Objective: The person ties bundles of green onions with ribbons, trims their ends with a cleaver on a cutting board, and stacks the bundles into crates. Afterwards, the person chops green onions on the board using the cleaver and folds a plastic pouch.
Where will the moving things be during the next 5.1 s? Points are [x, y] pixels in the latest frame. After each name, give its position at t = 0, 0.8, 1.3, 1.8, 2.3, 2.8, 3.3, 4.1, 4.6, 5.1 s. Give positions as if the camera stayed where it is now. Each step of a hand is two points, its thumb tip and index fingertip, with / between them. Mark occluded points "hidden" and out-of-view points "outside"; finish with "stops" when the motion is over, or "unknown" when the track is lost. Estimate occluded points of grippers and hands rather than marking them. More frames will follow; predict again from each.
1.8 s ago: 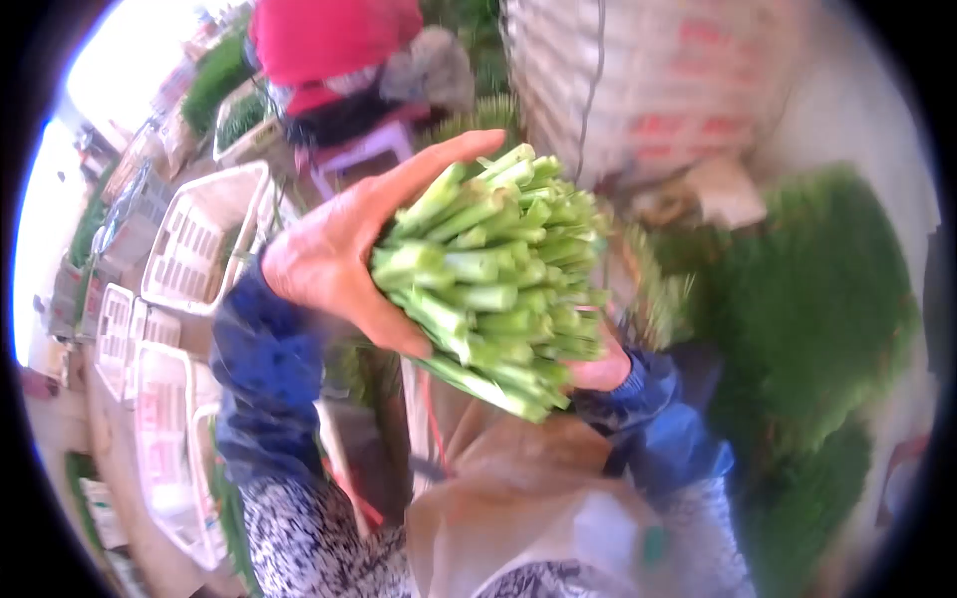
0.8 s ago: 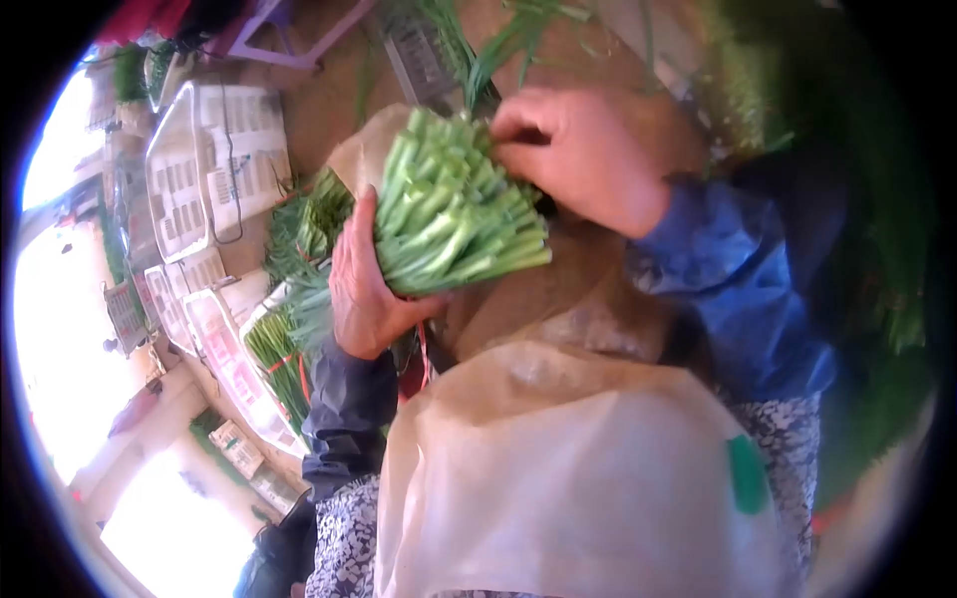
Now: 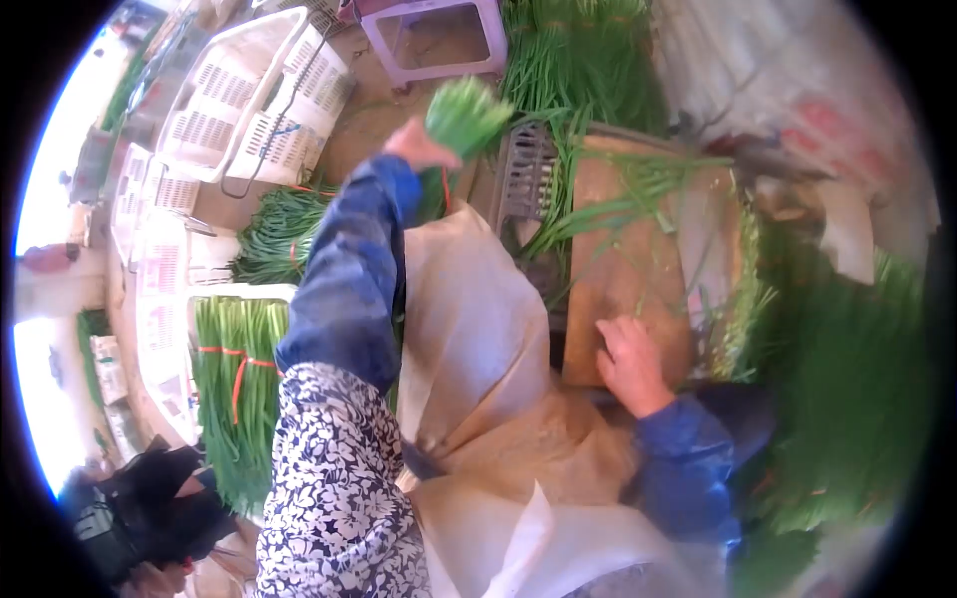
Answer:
tied green onion bundle: [456, 132] [393, 300] stops
tied green onion bundle: [284, 232] [284, 232] [286, 229] [172, 252] [111, 431] [177, 375] [170, 366] [180, 398] [173, 379] [177, 375]
left hand: [453, 167]/[432, 132] [303, 229]/[306, 218] [316, 267]/[320, 219] [111, 262]/[106, 258] [71, 420]/[61, 416] [190, 367]/[159, 346] [182, 336]/[160, 331] [192, 356]/[170, 356] [172, 345]/[170, 345] [169, 363]/[177, 360]
right hand: [604, 353]/[601, 325] [614, 340]/[614, 318] [632, 337]/[635, 321] [632, 337]/[634, 325] [638, 341]/[641, 332] [643, 339]/[644, 329] [655, 328]/[656, 318] [235, 339]/[227, 336] [236, 336]/[235, 338] [214, 306]/[215, 303]

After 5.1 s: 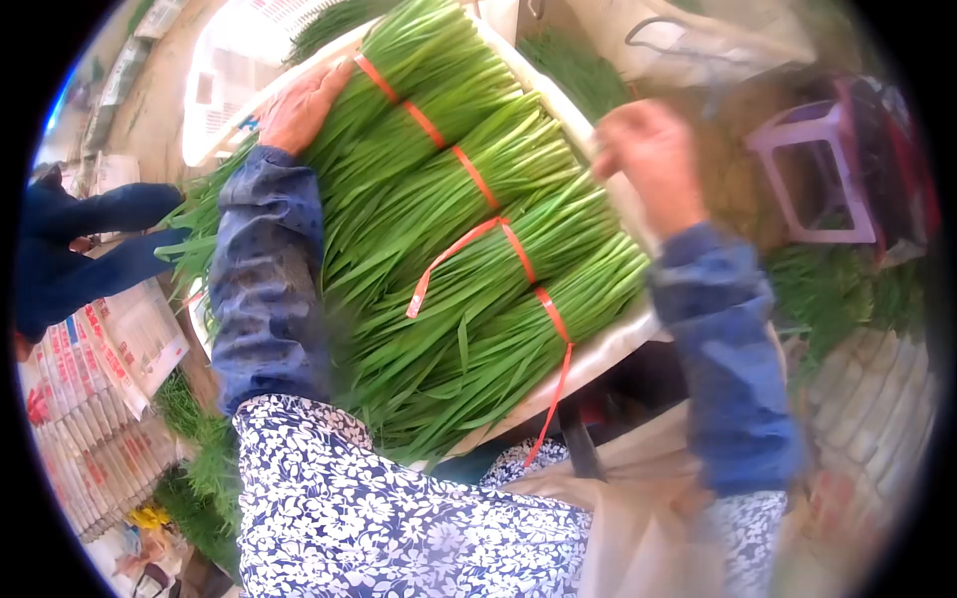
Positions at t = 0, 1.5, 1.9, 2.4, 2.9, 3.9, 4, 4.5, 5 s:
tied green onion bundle: [344, 93] [323, 129] [343, 117] [364, 102] [332, 123] [337, 118] [361, 114] [279, 81] [197, 130]
left hand: [347, 64]/[339, 68] [366, 107]/[307, 82] [370, 110]/[303, 74] [401, 108]/[369, 53] [398, 99]/[372, 48] [365, 138]/[326, 71] [400, 125]/[380, 56] [321, 84]/[275, 51] [240, 129]/[193, 92]
right hand: [591, 138]/[594, 136] [375, 18]/[363, 11] outside [778, 245]/[778, 222] [375, 71]/[362, 59] [402, 115]/[406, 61] [443, 149]/[439, 87] [498, 214]/[493, 160] [441, 153]/[444, 98]

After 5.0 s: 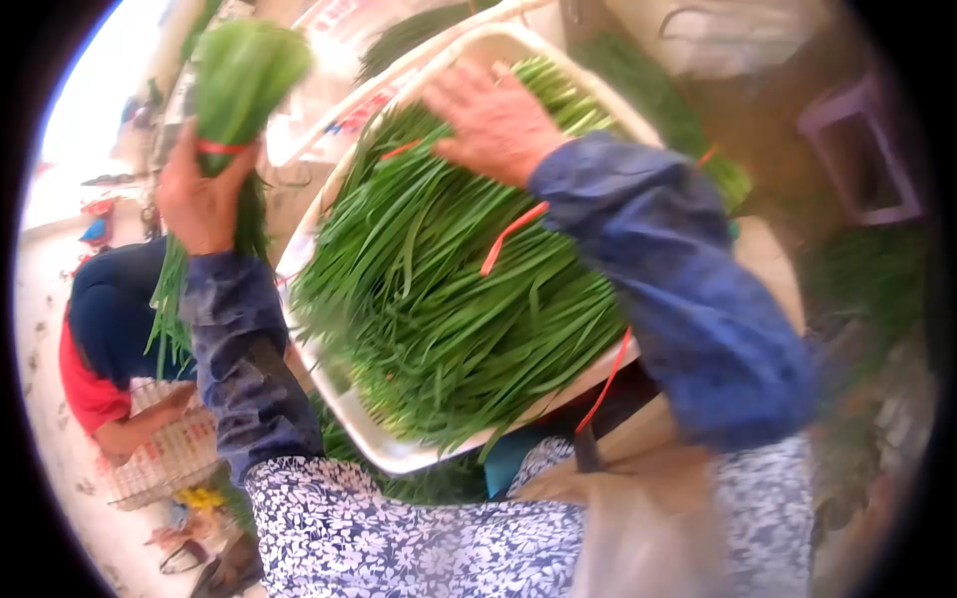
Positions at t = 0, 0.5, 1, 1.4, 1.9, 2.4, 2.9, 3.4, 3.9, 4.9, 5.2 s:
tied green onion bundle: [224, 142] [401, 99] [404, 100] [374, 124] [397, 130] [383, 150] [387, 106] [387, 106] [387, 106] hidden hidden
tied green onion bundle: [673, 120] [673, 120] [673, 120] [673, 120] [673, 120] [673, 120] [673, 123] [693, 110] [778, 202] [398, 372] [432, 378]
left hand: [249, 136]/[207, 110] [438, 88]/[413, 59] [470, 73]/[430, 34] [464, 74]/[446, 58] [404, 139]/[360, 111] [378, 146]/[354, 121] [380, 127]/[360, 92] [538, 21]/[509, 4] [820, 216]/[832, 206] [337, 453]/[324, 383] [367, 447]/[343, 398]
right hand: [443, 141]/[439, 88] [444, 177]/[446, 123] [447, 181]/[445, 123] [424, 69]/[414, 56] [424, 75]/[422, 72] [424, 51]/[437, 36] [718, 186]/[731, 139] [765, 140]/[764, 128] [836, 447]/[825, 333] [480, 455]/[468, 446] [479, 456]/[460, 431]

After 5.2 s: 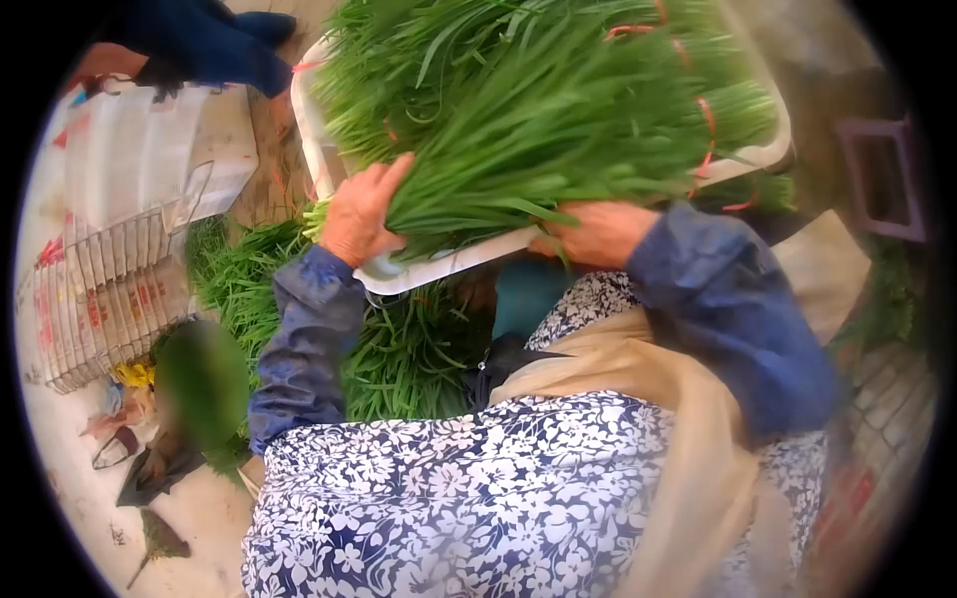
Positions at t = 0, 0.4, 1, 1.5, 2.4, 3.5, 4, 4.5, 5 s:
tied green onion bundle: [501, 164] [502, 165] [511, 154] [504, 142] [464, 193] [481, 147] [490, 178] [526, 170] [505, 176]
left hand: [399, 231]/[406, 150] [427, 230]/[423, 143] [435, 177]/[417, 131] [430, 205]/[432, 119] [353, 183]/[342, 153] [415, 193]/[422, 141] [433, 239]/[417, 187] [475, 224]/[474, 133] [530, 219]/[553, 150]
right hand: [544, 248]/[525, 218] [672, 235]/[650, 210] [586, 202]/[544, 167] [547, 260]/[529, 250] [509, 208]/[479, 188] [476, 232]/[472, 231] [560, 256]/[533, 236] [621, 282]/[621, 275] [636, 196]/[652, 180]

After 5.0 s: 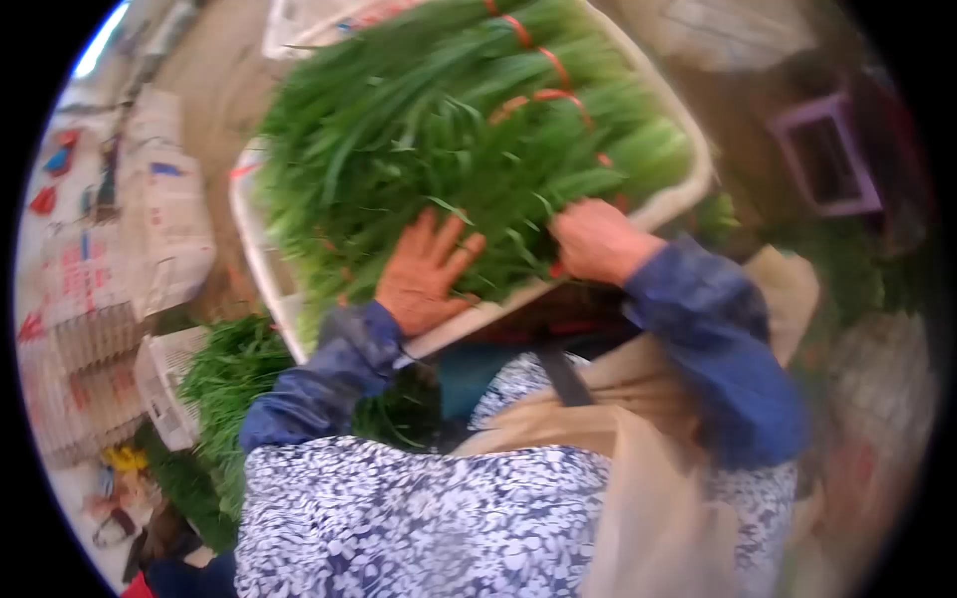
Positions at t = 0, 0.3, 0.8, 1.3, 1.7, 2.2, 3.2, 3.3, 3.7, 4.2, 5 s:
tied green onion bundle: [441, 262] [432, 254] [456, 266] [456, 266] [456, 266] [456, 266] [456, 266] [456, 266] [456, 266] [452, 272] [446, 280]
tied green onion bundle: hidden hidden hidden [665, 94] [665, 94] [665, 94] [741, 139] [723, 144] [525, 102] [520, 243] [493, 90]
left hand: [467, 300]/[477, 236] [446, 292]/[460, 245] [420, 106]/[394, 66] [410, 108]/[382, 70] [368, 64]/[338, 50] [353, 71]/[332, 54] [771, 74]/[795, 154] [766, 79]/[811, 171] [515, 109]/[565, 80] [410, 175]/[471, 198] [414, 332]/[380, 278]
right hand: [557, 265]/[570, 246] [464, 243]/[455, 215] [495, 285]/[497, 219] [497, 284]/[493, 216] [546, 272]/[538, 206] [690, 161]/[700, 141] [849, 229]/[841, 176] [814, 270]/[828, 197] [656, 271]/[675, 179] [587, 247]/[533, 205] [504, 130]/[417, 55]

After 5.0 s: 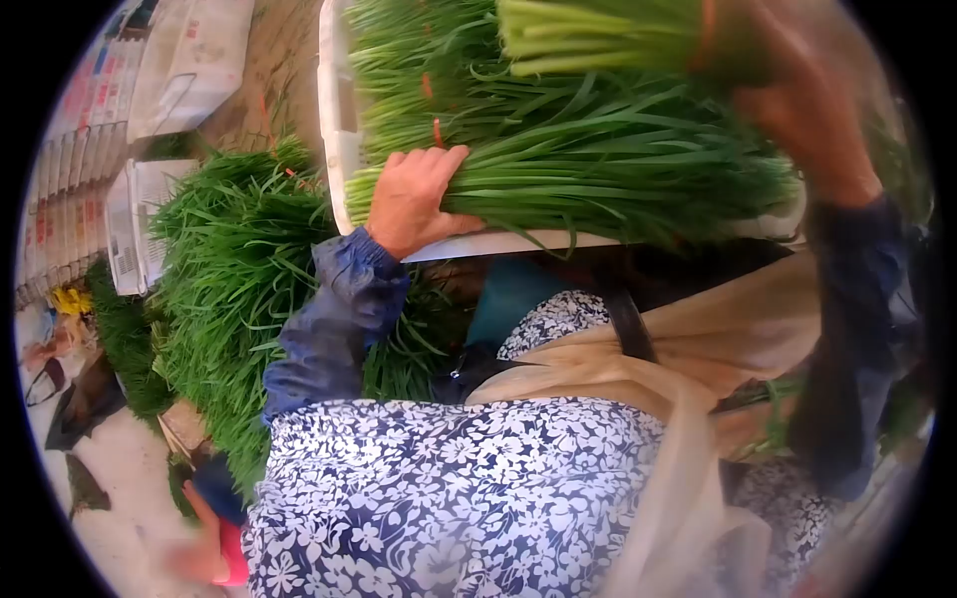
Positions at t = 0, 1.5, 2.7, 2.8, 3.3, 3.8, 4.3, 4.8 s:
tied green onion bundle: [523, 182] [531, 219] [531, 219] [531, 219] [531, 219] [531, 219] [531, 219] hidden
tied green onion bundle: [673, 37] [529, 129] [557, 130] [557, 130] [557, 130] [557, 130] [557, 130] hidden
tied green onion bundle: hidden hidden hidden hidden [809, 145] [750, 132] [816, 175] [906, 339]
left hand: [474, 222]/[468, 145] [486, 175]/[475, 82] [517, 78]/[520, 41] [617, 93]/[622, 49] [633, 142]/[606, 58] [607, 134]/[593, 62] [624, 133]/[595, 52] unknown
right hand: [737, 82]/outside [538, 129]/[510, 95] [570, 156]/[569, 78] [578, 158]/[585, 98] [831, 203]/[839, 192] [749, 175]/[772, 170] [824, 212]/[817, 207] [911, 389]/[901, 357]

